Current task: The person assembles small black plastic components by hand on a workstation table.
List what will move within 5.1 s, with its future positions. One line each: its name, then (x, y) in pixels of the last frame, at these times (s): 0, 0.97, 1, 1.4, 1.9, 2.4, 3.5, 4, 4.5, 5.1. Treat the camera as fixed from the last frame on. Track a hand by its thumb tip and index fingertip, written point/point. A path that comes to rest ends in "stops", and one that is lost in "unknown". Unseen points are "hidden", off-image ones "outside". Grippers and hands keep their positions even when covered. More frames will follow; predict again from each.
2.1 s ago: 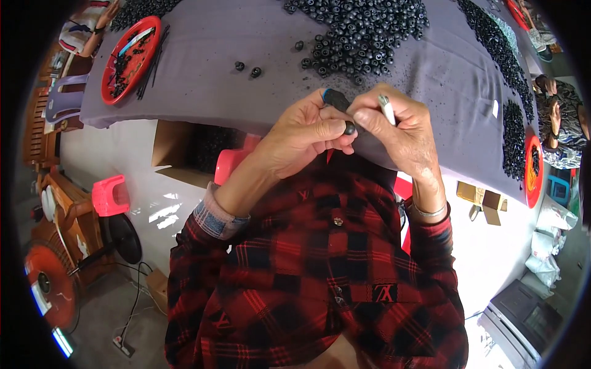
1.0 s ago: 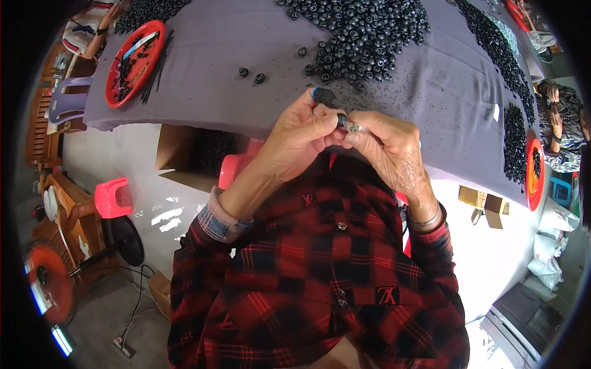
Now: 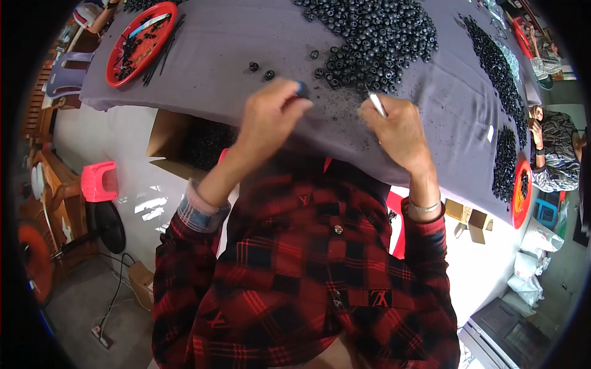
small knife with white-wrapped blade and blue handle: (378, 104) (403, 137) (402, 140) (388, 138) (397, 117) (365, 135) (387, 129) (361, 103) (315, 63) (390, 133)
black plastic bead: hidden (364, 126) (364, 129) (361, 133) (353, 127) (349, 122) (356, 131) (344, 132) hidden hidden
black plastic bead: (319, 73) (319, 73) (319, 73) (319, 73) (319, 73) (319, 73) (319, 73) (319, 73) (336, 93) (360, 127)
left hand: (305, 104)/(297, 95) (354, 122)/(355, 106) (356, 125)/(358, 110) (354, 129)/(361, 108) (352, 121)/(354, 106) (344, 115)/(349, 103) (351, 128)/(356, 117) (341, 123)/(338, 115) (271, 71)/(262, 62) (350, 118)/(358, 105)
right hand: (363, 108)/(374, 113) (363, 129)/(367, 120) (364, 132)/(370, 123) (353, 141)/(359, 128) (372, 121)/(370, 111) (352, 140)/(358, 126) (362, 134)/(364, 120) (345, 110)/(350, 115) (316, 74)/(323, 64) (354, 135)/(360, 122)

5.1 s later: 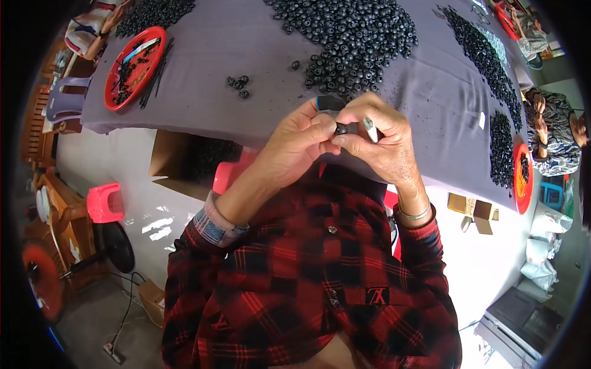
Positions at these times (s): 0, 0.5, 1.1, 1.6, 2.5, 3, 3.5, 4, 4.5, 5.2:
small knife with white-wrapped blade and blue handle: (371, 130) (366, 129) (348, 132) (345, 130) (361, 139) (315, 78) (332, 108) (357, 144) (362, 145) (364, 146)
black plastic bead: (341, 128) (337, 134) (328, 123) (330, 120) (335, 147) hidden hidden hidden hidden hidden
left hand: (331, 121)/(339, 108) (329, 130)/(337, 117) (321, 118)/(328, 110) (320, 117)/(326, 110) (333, 143)/(334, 134) (260, 93)/(250, 87) (313, 110)/(312, 98) (337, 138)/(333, 129) (337, 139)/(336, 128) (335, 142)/(339, 130)
right hand: (337, 137)/(341, 123) (334, 146)/(340, 133) (338, 139)/(342, 123) (335, 138)/(339, 121) (328, 147)/(334, 142) (315, 86)/(313, 74) (327, 113)/(325, 103) (338, 149)/(344, 137) (339, 152)/(343, 139) (336, 153)/(343, 144)

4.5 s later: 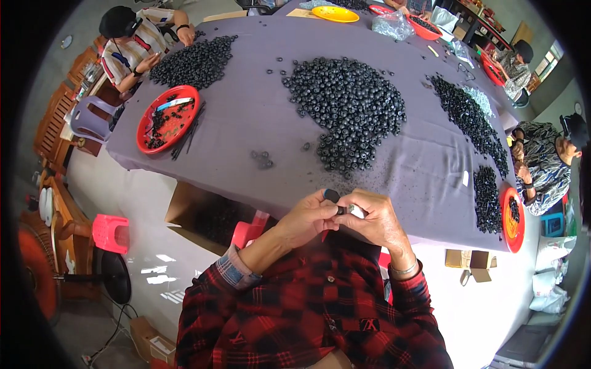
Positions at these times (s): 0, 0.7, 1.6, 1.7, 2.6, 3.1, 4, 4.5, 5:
small knife with white-wrapped blade and blue handle: (356, 211) (358, 212) (346, 204) (346, 202) (368, 169) (348, 199) (344, 179) (355, 204) (364, 192)
black plastic bead: (341, 210) (340, 214) (333, 194) (333, 193) (343, 203) (331, 209) hidden hidden hidden
black plastic bead: (307, 146) (307, 146) (307, 146) (307, 146) (307, 146) (307, 146) (321, 184) (338, 205) (336, 206)
left hand: (337, 208)/(337, 199) (335, 210)/(339, 201) (327, 190)/(330, 179) (329, 190)/(330, 179) (336, 199)/(339, 191) (325, 200)/(330, 192) (315, 182)/(315, 174) (330, 202)/(335, 196) (331, 202)/(336, 194)
right hand: (339, 218)/(342, 208) (336, 219)/(342, 211) (337, 208)/(340, 196) (338, 207)/(340, 195) (364, 174)/(364, 173) (328, 205)/(330, 202) (323, 189)/(323, 180) (332, 211)/(336, 200) (344, 198)/(343, 197)

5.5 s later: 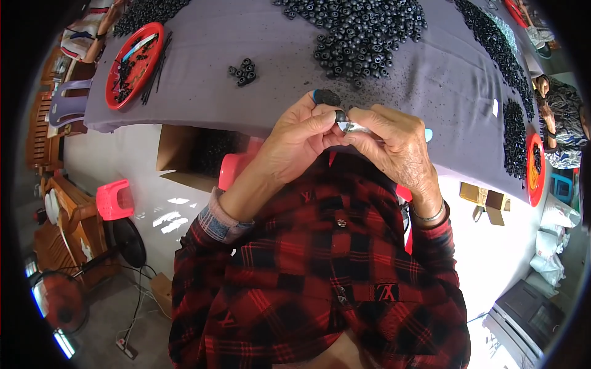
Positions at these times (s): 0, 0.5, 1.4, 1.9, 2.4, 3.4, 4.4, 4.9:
small knife with white-wrapped blade and blue handle: (356, 127) (383, 83) (364, 81) (371, 123) (373, 120) (358, 123) (368, 129) (343, 69)
black plastic bead: (340, 116) (359, 145) hidden hidden hidden hidden hidden hidden
black plastic bead: hidden hidden hidden (353, 120) (348, 123) (338, 114) (342, 142) hidden
left hand: (329, 109)/(334, 102) (351, 137)/(354, 124) (267, 81)/(258, 72) (346, 118)/(342, 104) (342, 119)/(347, 110) (328, 109)/(334, 94) (339, 135)/(344, 120) (272, 82)/(263, 80)
right hand: (350, 135)/(352, 115) (380, 92)/(380, 86) (358, 88)/(372, 84) (355, 124)/(355, 109) (344, 131)/(347, 122) (346, 135)/(349, 115) (344, 128)/(351, 127) (339, 76)/(347, 70)

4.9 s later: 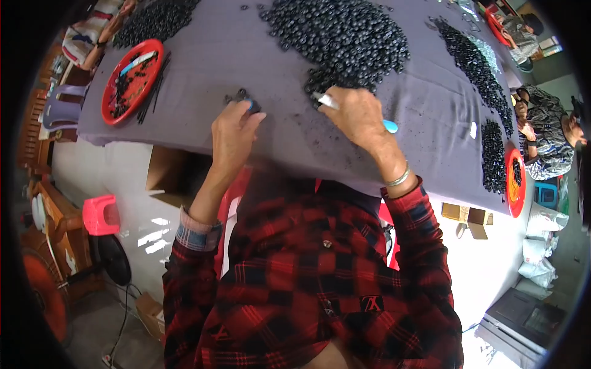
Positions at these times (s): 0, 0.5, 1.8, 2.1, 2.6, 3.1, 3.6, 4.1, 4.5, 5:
small knife with white-wrapped blade and blue handle: (329, 101) (343, 137) (360, 144) (354, 152) (342, 152) (352, 153) (338, 115) (322, 97) (372, 142) (358, 153)
black plastic bead: hidden (322, 136) (334, 152) (325, 146) (326, 147) (331, 154) hidden hidden hidden hidden
black plastic bead: hidden hidden hidden hidden hidden hidden hidden (311, 103) (338, 145) (338, 154)
left hand: (263, 113)/(255, 110) (309, 130)/(305, 120) (330, 150)/(331, 136) (318, 142)/(320, 123) (319, 143)/(324, 124) (327, 151)/(328, 137) (282, 139)/(280, 138) (259, 109)/(249, 107) (333, 137)/(339, 125) (330, 149)/(335, 140)
right hand: (325, 108)/(333, 102) (324, 142)/(331, 131) (329, 162)/(333, 152) (346, 158)/(345, 143) (332, 162)/(333, 148) (331, 165)/(333, 142) (331, 121)/(339, 117) (315, 108)/(315, 98) (335, 157)/(339, 140) (330, 164)/(335, 146)

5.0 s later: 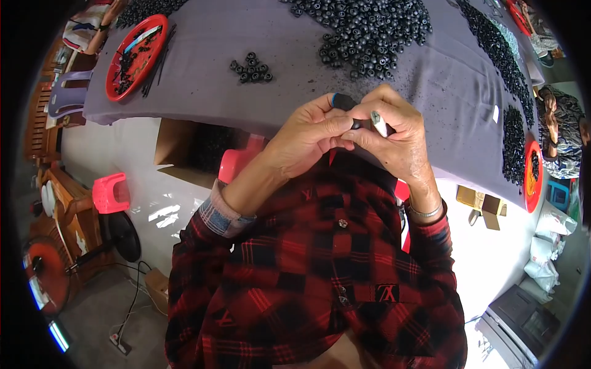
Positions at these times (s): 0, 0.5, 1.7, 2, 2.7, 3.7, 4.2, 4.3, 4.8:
small knife with white-wrapped blade and blue handle: (379, 124) (379, 125) (360, 126) (358, 122) (377, 125) (368, 77) (373, 161) (373, 160) (379, 128)
black plastic bead: (356, 124) (355, 126) (344, 116) (343, 114) (355, 126) hidden hidden hidden hidden
black plastic bead: hidden hidden hidden hidden hidden (354, 74) (355, 148) (352, 145) (350, 127)
left hand: (348, 117)/(353, 109) (347, 123)/(351, 110) (336, 112)/(340, 96) (335, 109)/(340, 96) (349, 124)/(352, 108) (281, 78)/(267, 65) (349, 138)/(355, 124) (346, 136)/(352, 123) (347, 125)/(349, 113)
right hand: (347, 133)/(353, 115) (350, 136)/(354, 119) (348, 136)/(349, 119) (350, 129)/(349, 118) (351, 139)/(355, 116) (358, 81)/(361, 72) (352, 155)/(357, 141) (351, 153)/(357, 140) (350, 132)/(353, 124)

